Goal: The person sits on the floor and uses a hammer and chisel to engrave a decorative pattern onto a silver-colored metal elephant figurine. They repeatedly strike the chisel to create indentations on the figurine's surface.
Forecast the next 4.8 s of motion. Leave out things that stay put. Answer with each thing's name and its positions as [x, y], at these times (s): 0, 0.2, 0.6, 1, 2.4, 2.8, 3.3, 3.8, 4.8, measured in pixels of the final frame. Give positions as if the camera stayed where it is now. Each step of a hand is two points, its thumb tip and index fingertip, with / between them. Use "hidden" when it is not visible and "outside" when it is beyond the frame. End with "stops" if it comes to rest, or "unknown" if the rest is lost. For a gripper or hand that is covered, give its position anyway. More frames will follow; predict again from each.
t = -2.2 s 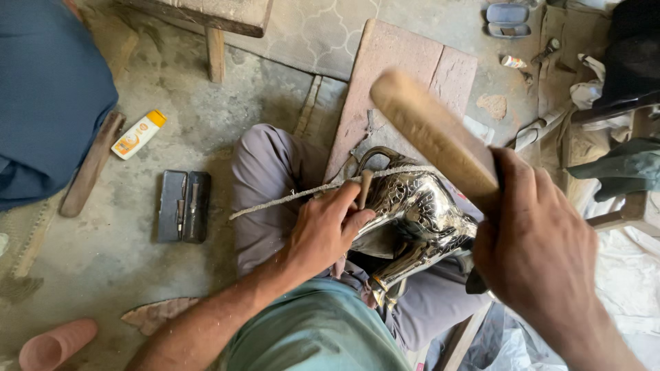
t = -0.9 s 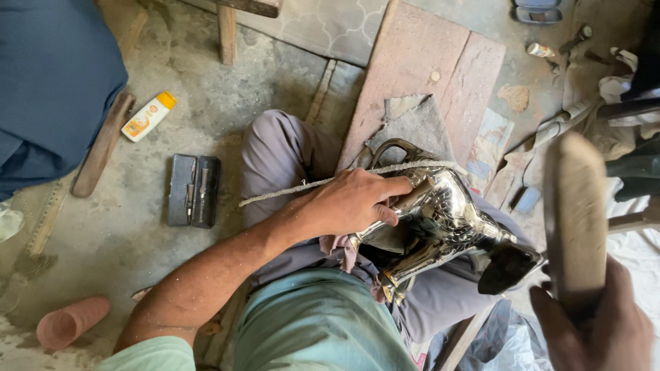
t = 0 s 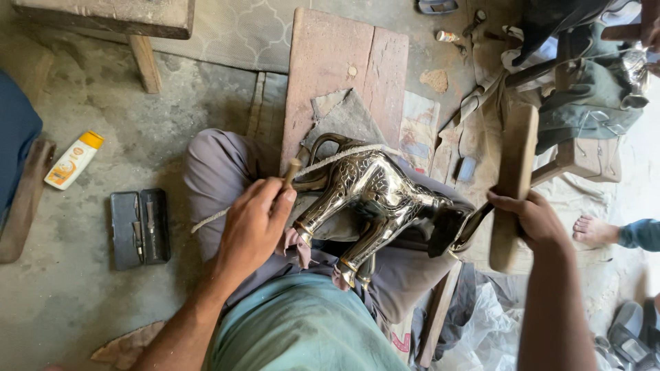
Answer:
wooden mallet stick: [513, 188] [491, 183] [530, 278] [459, 303] hidden hidden hidden hidden hidden
small metal chisel: [288, 178] [304, 187] [279, 188] [266, 165] hidden hidden hidden hidden hidden
engraved metal elephant figurine: [379, 194] [371, 189] [347, 231] [324, 235] [335, 262] stops
white rope: [309, 169] [309, 169] [294, 170] [289, 137] [284, 147] stops
left hand: [293, 193]/[287, 194] [306, 196]/[294, 202] [281, 198]/[278, 197] [267, 177]/[259, 182] [230, 240]/[224, 241] [212, 236]/[202, 238] [228, 237]/[203, 236] [243, 248]/[219, 237] [359, 312]/[366, 295]
right hand: [493, 197]/[497, 194] [471, 193]/[479, 188] [494, 290]/[505, 285] [436, 326]/[447, 312] [439, 253]/[452, 250] [452, 278]/[463, 268] [378, 196]/[373, 197] [391, 153]/[389, 157] [424, 339]/[450, 302]

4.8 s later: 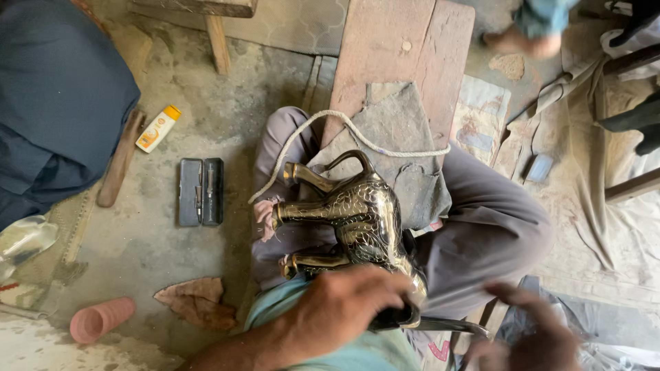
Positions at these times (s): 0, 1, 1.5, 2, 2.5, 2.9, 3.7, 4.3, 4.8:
wooden mallet stick: hidden [495, 327] [567, 198] [522, 154] [521, 164] [514, 171] [505, 149] [520, 186] [520, 187]
small metal chisel: hidden [378, 179] [385, 175] [390, 177] [385, 181] [386, 184] [387, 189] [393, 200] [392, 201]
left hand: [394, 290]/[403, 276] [397, 193]/[383, 170] [403, 189]/[384, 172] [405, 187]/[392, 173] [401, 187]/[386, 179] [405, 189]/[391, 177] [402, 200]/[389, 180] [409, 210]/[395, 194] [405, 212]/[395, 195]
right hand: [466, 335]/[504, 304] [481, 314]/[509, 325] [554, 241]/[592, 205] [520, 165]/[487, 132] [515, 159]/[502, 138] [527, 178]/[518, 143] [528, 182]/[519, 140] [529, 204]/[525, 156] [523, 200]/[515, 161]

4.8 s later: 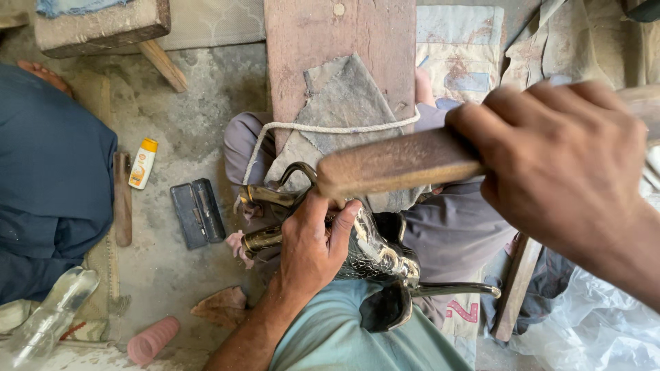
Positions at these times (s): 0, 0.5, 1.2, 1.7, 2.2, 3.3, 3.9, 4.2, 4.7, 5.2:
wooden mallet stick: [485, 144] [460, 145] [446, 169] [470, 181] [436, 188] [450, 171] [476, 203] [496, 182] [453, 139] [444, 158]
small metal chisel: [339, 197] [339, 196] hidden hidden hidden hidden hidden [311, 197] [340, 203] [338, 199]
left hand: [357, 205]/[343, 188] [357, 203]/[343, 185] [355, 212]/[347, 195] [355, 216]/[348, 197] [351, 226]/[350, 208] [357, 222]/[348, 205] [359, 227]/[354, 200] [332, 200]/[314, 180] [362, 205]/[341, 192] [358, 204]/[344, 192]
right hand: [494, 158]/[469, 114] [479, 174]/[466, 131] [483, 183]/[466, 131] [482, 193]/[476, 152] [475, 194]/[452, 130] [483, 188]/[466, 140] [500, 221]/[489, 166] [531, 209]/[515, 144] [485, 196]/[476, 118] [495, 177]/[457, 116]

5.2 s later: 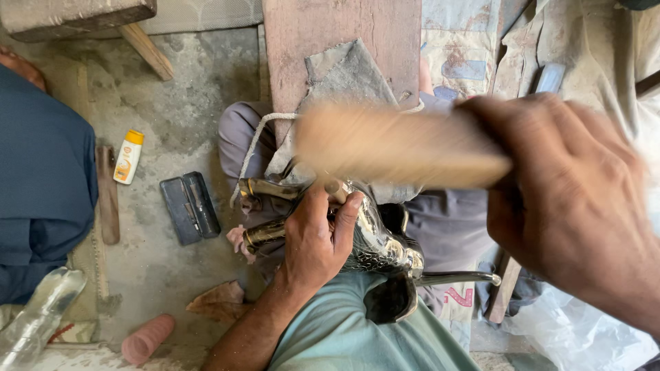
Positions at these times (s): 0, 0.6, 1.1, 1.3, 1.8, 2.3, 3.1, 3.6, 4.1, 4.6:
wooden mallet stick: [454, 149] [469, 174] [465, 176] [467, 172] [477, 154] [527, 138] [511, 90] [498, 132] [488, 129] [504, 162]
small metal chisel: [337, 193] hidden hidden hidden [337, 188] [363, 172] [360, 172] [360, 174] [356, 171] [365, 202]
left hand: [359, 198]/[343, 185] [352, 204]/[345, 184] [354, 205]/[349, 185] [355, 203]/[348, 181] [357, 195]/[341, 185] [375, 186]/[364, 161] [371, 187]/[360, 160] [372, 191]/[360, 159] [368, 185]/[362, 158] [374, 217]/[366, 191]
right hand: [506, 169]/[469, 105] [500, 181]/[476, 121] [494, 178]/[469, 109] [496, 195]/[469, 129] [488, 163]/[468, 115] [541, 155]/[511, 84] [521, 151]/[506, 99] [507, 157]/[506, 105] [506, 156]/[491, 111] [499, 179]/[496, 141]

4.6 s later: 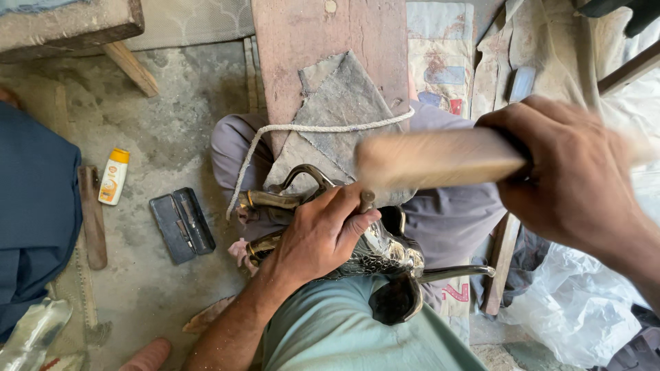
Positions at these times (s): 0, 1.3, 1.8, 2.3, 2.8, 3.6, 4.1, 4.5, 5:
wooden mallet stick: [495, 155] [500, 142] [495, 175] [521, 179] [524, 191] [514, 178] [502, 174] [495, 180] [505, 179]
small metal chisel: [365, 202] [369, 203] [365, 206] [338, 184] [380, 188] [379, 192] [377, 192] [382, 195] [374, 182]
left hand: [375, 217]/[365, 192] [377, 219]/[373, 189] [377, 220]/[372, 193] [356, 191]/[346, 176] [389, 209]/[383, 180] [389, 211]/[374, 191] [390, 213]/[385, 186] [394, 216]/[380, 195] [384, 202]/[382, 173]
right hand: [491, 171]/[486, 135] [497, 165]/[487, 129] [508, 187]/[501, 145] [523, 194]/[529, 142] [521, 223]/[535, 162] [526, 197]/[528, 142] [517, 198]/[513, 150] [520, 201]/[532, 150] [523, 201]/[519, 147]

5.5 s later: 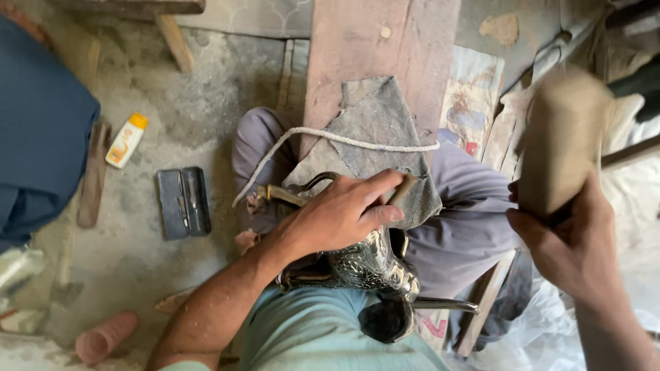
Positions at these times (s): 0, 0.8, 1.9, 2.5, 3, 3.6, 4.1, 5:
wooden mallet stick: [559, 160] [526, 200] [485, 203] [438, 230] [440, 228] [465, 226] [495, 246] [477, 200]
small metal chisel: [400, 193] [353, 211] [346, 219] hidden hidden hidden hidden hidden
left hand: [402, 212]/[404, 184] [369, 221]/[354, 201] [364, 229]/[352, 216] [354, 225]/[350, 198] [359, 226]/[360, 205] [356, 228]/[354, 200] [359, 242]/[347, 224] [379, 235]/[372, 214]
right hand: [521, 214]/[537, 173] [548, 223]/[557, 159] [487, 234]/[487, 177] [472, 229]/[467, 190] [478, 229]/[480, 191] [479, 229]/[475, 194] [443, 241]/[451, 220] [483, 212]/[496, 166]

